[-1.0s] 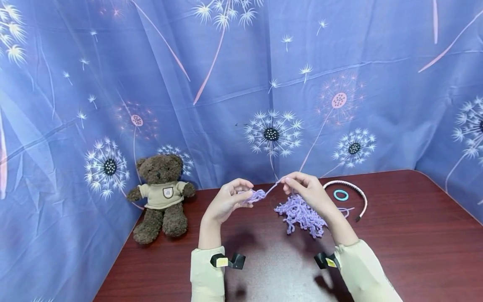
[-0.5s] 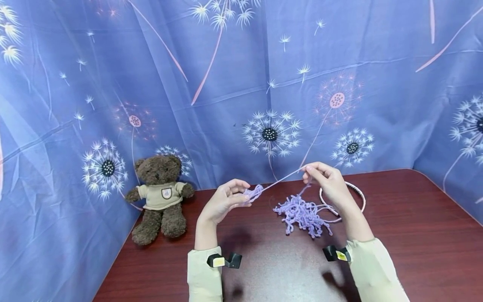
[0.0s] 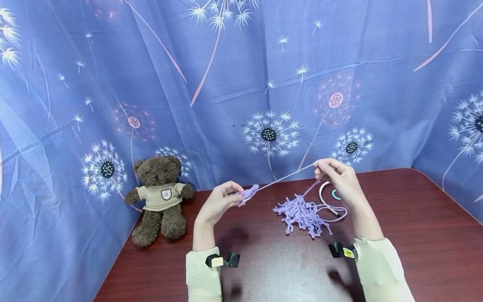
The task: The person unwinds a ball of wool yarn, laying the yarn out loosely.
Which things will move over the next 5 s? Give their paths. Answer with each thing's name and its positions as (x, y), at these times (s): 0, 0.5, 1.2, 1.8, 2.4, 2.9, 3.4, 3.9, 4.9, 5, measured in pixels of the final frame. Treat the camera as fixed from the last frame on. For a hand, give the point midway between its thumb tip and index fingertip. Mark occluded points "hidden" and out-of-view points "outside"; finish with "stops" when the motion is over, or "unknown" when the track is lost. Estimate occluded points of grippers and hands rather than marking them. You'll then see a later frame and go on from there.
left hand: (246, 195) (237, 192) (222, 187) (213, 185) (239, 184) (239, 184) (236, 184) (233, 184) (228, 184) (227, 184)
right hand: (319, 164) (337, 159) (359, 157) (365, 160) (308, 171) (262, 201) (280, 185) (287, 180) (327, 164) (331, 164)

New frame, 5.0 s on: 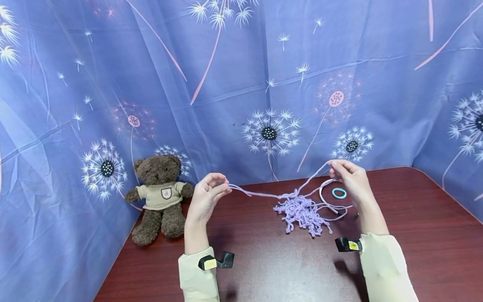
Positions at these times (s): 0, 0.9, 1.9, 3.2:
left hand: (228, 183) (243, 195) (239, 190) (226, 189)
right hand: (332, 163) (320, 181) (287, 199) (339, 160)

